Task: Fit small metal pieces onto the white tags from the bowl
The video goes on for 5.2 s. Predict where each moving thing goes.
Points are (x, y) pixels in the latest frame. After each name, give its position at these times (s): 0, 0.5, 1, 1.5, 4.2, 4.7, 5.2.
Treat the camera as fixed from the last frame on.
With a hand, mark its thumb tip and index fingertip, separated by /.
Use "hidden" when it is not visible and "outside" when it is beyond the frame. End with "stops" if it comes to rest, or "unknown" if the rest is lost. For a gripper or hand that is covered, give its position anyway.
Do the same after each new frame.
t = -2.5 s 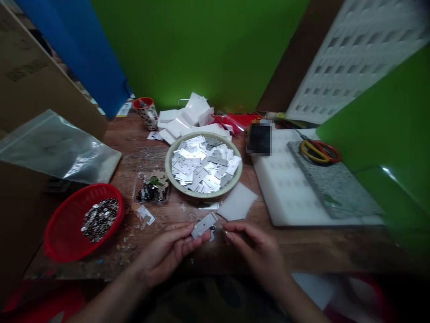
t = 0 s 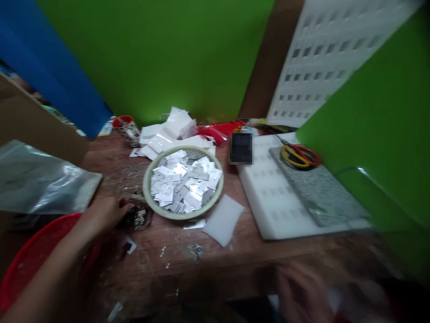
small flat metal piece: hidden hidden (185, 236) (199, 235) hidden hidden hidden
left hand: (135, 202)/(131, 210) (130, 203)/(125, 210) (183, 239)/(180, 234) (188, 239)/(190, 237) unknown
right hand: (280, 274)/(279, 270) (208, 194)/(202, 189) (199, 229)/(189, 224) (208, 242)/(206, 241) (311, 184)/(302, 187) (290, 181)/(288, 190) (300, 213)/(296, 207)

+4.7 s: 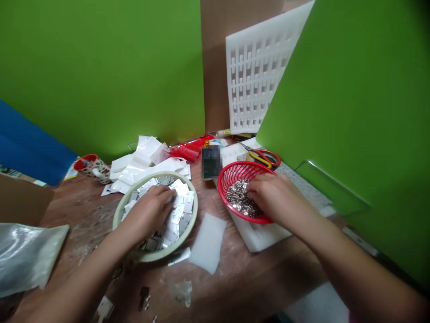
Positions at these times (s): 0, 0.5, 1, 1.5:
white rectangular tag: hidden (178, 205) (222, 264) (229, 261)
left hand: (171, 204)/(177, 198) (179, 210)/(179, 207) (227, 269)/(229, 261) (230, 264)/(236, 272)
right hand: (253, 190)/(254, 199) (255, 229)/(247, 224) (232, 258)/(230, 258) (235, 260)/(232, 260)

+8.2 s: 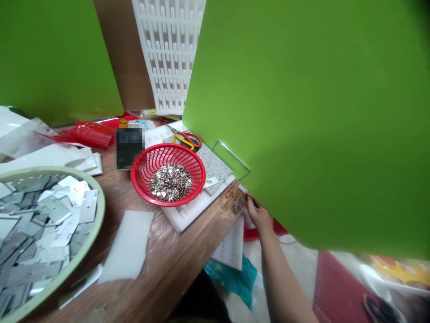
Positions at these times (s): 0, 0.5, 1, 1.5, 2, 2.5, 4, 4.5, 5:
white rectangular tag: hidden hidden hidden hidden outside outside outside outside (247, 203)
right hand: (248, 197)/(246, 194) (249, 211)/(250, 202) (169, 279)/(161, 274) (158, 284)/(149, 288) (147, 294)/(133, 303) (174, 181)/(169, 185) (144, 265)/(140, 267) (157, 279)/(152, 253) (247, 200)/(246, 199)

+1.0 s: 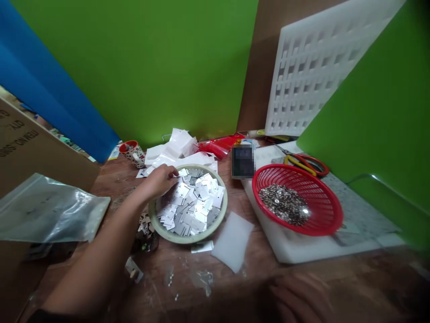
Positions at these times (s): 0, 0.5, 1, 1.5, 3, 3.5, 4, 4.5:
white rectangular tag: hidden hidden (202, 186) (224, 174) (291, 274) (332, 303) outside outside
left hand: (177, 179)/(177, 178) (188, 178)/(187, 177) (200, 194)/(204, 191) (217, 175)/(213, 178) (259, 261)/(257, 262) (281, 291)/(273, 289) (307, 308)/(299, 315) (304, 301)/(296, 312)
right hand: (281, 302)/(272, 289) (270, 296)/(262, 291) (263, 296)/(252, 292) (293, 204)/(287, 206) (269, 267)/(266, 266) (278, 290)/(275, 261) outside outside

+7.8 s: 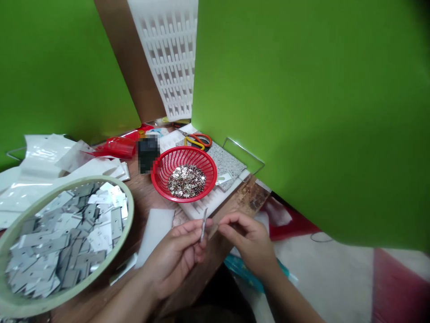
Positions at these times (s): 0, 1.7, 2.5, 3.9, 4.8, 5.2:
white rectangular tag: (204, 225) hidden (253, 195) stops
white rectangular tag: hidden hidden hidden hidden (102, 248) (153, 263)
left hand: (205, 231)/(210, 226) (234, 247)/(237, 251) (171, 209)/(172, 220) (100, 248)/(108, 249) (108, 228)/(111, 234) (164, 244)/(174, 255)

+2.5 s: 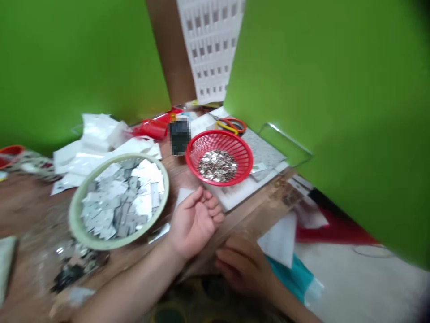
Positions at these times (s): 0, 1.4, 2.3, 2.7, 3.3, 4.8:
white rectangular tag: hidden hidden (150, 213) (189, 235) (183, 195) (203, 216)
left hand: (202, 191)/(206, 200) (147, 213)/(151, 215) (154, 198)/(156, 203) (197, 221)/(207, 232) (182, 198)/(185, 198) (198, 218)/(211, 222)
right hand: (222, 259)/(218, 255) (236, 215)/(233, 207) (206, 226)/(196, 214) (198, 214)/(196, 222) (217, 161)/(216, 163) (206, 213)/(202, 195)

